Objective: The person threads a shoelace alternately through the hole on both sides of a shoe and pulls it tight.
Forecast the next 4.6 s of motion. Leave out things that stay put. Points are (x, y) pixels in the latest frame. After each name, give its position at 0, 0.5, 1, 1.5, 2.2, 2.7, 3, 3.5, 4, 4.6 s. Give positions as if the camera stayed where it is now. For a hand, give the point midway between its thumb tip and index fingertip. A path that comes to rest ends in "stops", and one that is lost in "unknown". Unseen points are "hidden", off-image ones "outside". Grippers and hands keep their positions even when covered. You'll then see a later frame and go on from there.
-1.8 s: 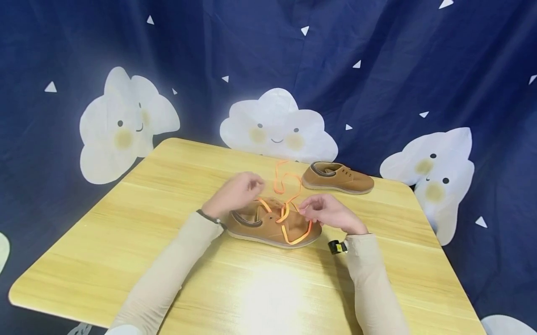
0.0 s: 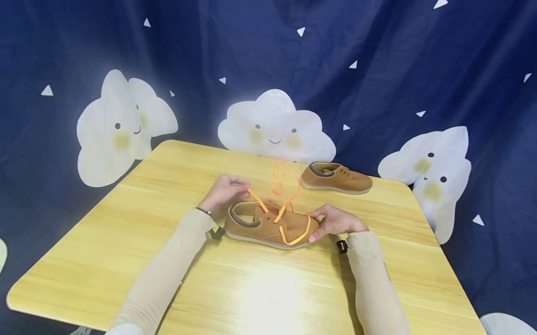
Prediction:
left hand: (247, 186) (264, 184) (280, 207) (280, 225) (287, 219) (288, 212) (289, 204) (291, 203) (291, 206) (278, 199)
right hand: (304, 231) (302, 235) (289, 247) (289, 226) (292, 204) (294, 192) (291, 196) (283, 197) (291, 195) (285, 191)

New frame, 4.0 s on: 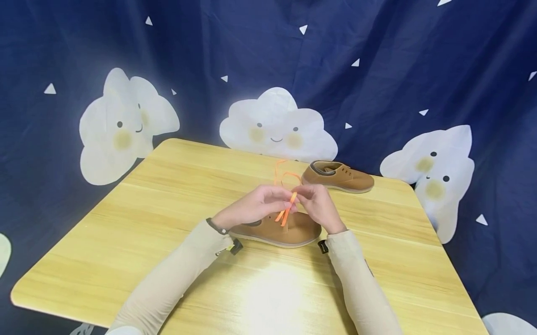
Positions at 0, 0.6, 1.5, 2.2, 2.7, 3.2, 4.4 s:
left hand: (293, 205) (280, 198) (275, 214) (271, 214) (274, 218) (276, 243) (251, 260)
right hand: (292, 194) (287, 190) (278, 199) (296, 227) (294, 233) stops

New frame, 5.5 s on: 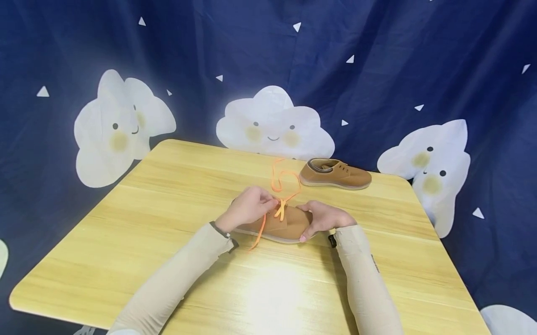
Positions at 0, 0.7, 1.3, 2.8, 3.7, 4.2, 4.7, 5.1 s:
orange shoelace: (278, 209) (278, 210) (271, 219) (283, 206) (279, 212) (280, 215) (280, 209) (280, 209)
left hand: (275, 208) (268, 213) (263, 225) (267, 217) (265, 217) (265, 220) (262, 220) (261, 223)
right hand: (293, 230) (297, 221) (266, 229) (297, 202) (276, 208) (274, 210) (283, 201) (281, 225)

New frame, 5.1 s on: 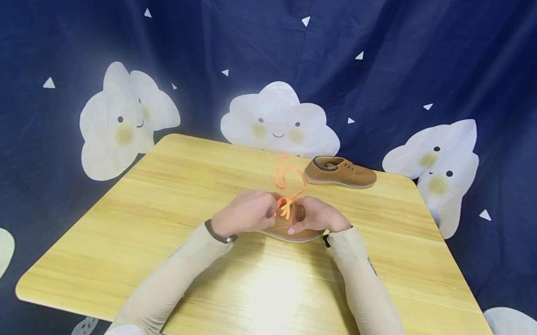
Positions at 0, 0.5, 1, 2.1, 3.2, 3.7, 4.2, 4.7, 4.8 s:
left hand: (266, 221) (252, 235) (243, 252) (267, 223) (261, 224) (260, 228) (260, 195) (257, 192) (257, 191)
right hand: (286, 223) (288, 221) (287, 221) (280, 208) (278, 202) (289, 226) stops

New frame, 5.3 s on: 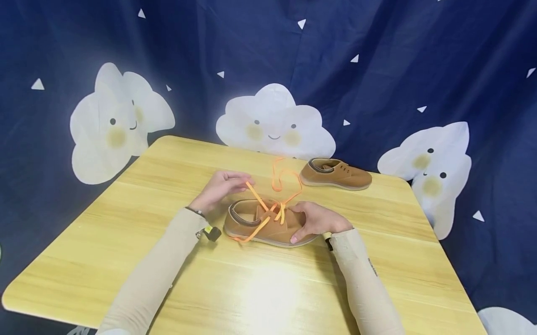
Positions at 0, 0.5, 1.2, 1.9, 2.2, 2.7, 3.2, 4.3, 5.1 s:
left hand: (247, 179) (253, 173) (266, 171) (268, 202) (267, 201) (268, 201) (268, 201) (263, 198) (260, 192)
right hand: (282, 231) (280, 215) (270, 174) (275, 191) (274, 209) (273, 211) (273, 209) (273, 210) (283, 224)

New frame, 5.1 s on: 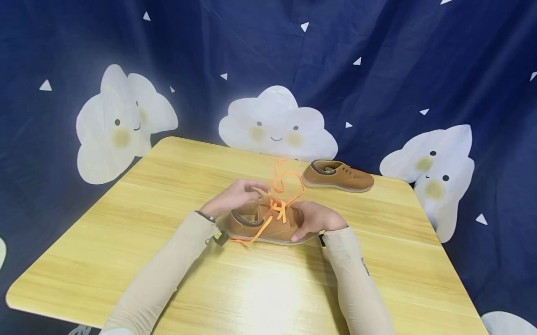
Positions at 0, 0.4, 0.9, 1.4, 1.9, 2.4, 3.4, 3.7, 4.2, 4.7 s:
brown leather shoe: (271, 223) (272, 223) (272, 222) (271, 223) (271, 224) (272, 224) (273, 224) (273, 224) (283, 222) (307, 217)
orange shoelace: (276, 208) (276, 207) (276, 206) (276, 208) (276, 208) (277, 208) (277, 211) (277, 210) (287, 208) (311, 204)
left hand: (263, 193) (248, 175) (243, 187) (271, 196) (267, 196) (261, 191) (232, 225) (237, 227) (246, 223) (270, 216)
right hand: (285, 225) (288, 224) (287, 225) (288, 225) (288, 225) (288, 225) (310, 226) (308, 226) (318, 223) (342, 220)

